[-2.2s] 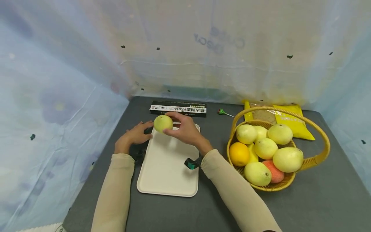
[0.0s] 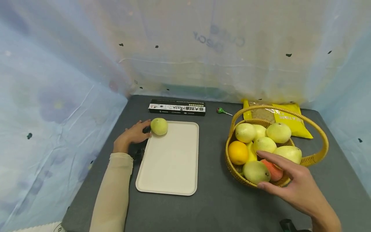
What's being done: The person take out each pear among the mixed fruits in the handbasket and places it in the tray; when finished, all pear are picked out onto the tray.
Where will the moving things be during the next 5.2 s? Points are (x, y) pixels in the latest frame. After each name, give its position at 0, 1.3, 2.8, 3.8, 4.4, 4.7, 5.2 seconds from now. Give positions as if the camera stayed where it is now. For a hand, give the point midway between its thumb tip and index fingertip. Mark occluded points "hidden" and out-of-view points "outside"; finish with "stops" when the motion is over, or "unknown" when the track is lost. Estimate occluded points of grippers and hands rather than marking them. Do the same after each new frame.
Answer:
pale yellow-green pear: (256, 173) (252, 170) (188, 125) (179, 127) stops
right hand: (256, 171) (249, 170) (185, 123) (176, 124) (178, 126) (183, 135) (230, 150)

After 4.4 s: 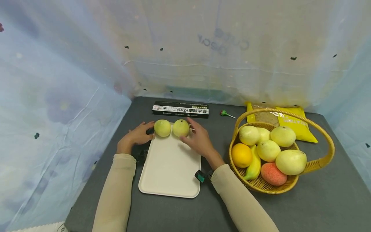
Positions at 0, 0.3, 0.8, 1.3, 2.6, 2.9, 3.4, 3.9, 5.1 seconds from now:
pale yellow-green pear: (291, 162) (291, 162) (291, 162) (291, 162) (285, 163) (285, 163) (281, 164) (280, 164) (220, 143)
right hand: (181, 128) (186, 137) (234, 152) (279, 154) (279, 160) (279, 158) (277, 158) (277, 159) (217, 143)

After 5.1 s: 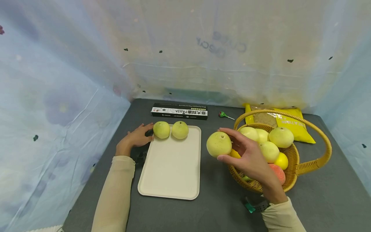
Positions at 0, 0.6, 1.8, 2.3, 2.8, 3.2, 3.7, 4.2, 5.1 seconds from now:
pale yellow-green pear: (219, 144) (189, 140) (160, 146) stops
right hand: (217, 144) (186, 140) (156, 145) (156, 144) (186, 159) (242, 158) (266, 152) (263, 151) (261, 153)

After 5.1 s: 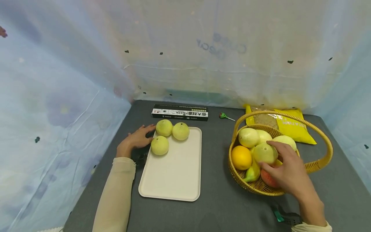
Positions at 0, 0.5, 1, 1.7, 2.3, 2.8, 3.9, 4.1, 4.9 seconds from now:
pale yellow-green pear: (265, 155) (265, 155) (243, 154) (209, 148) (190, 144) (182, 145) (178, 146) stops
right hand: (262, 154) (265, 154) (243, 153) (207, 148) (188, 143) (179, 144) (180, 147) (185, 152) (250, 157)

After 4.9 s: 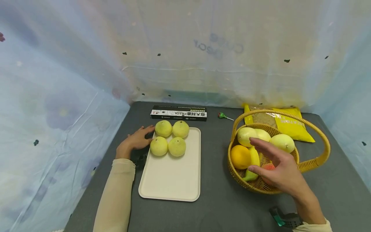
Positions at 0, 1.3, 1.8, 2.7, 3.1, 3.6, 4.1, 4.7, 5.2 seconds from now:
pale yellow-green pear: (247, 137) (247, 136) (247, 136) (255, 147) (231, 158) (197, 166) (167, 167) (156, 166) (156, 163)
right hand: (249, 156) (245, 137) (243, 136) (253, 147) (231, 159) (194, 165) (164, 167) (152, 166) (155, 163)

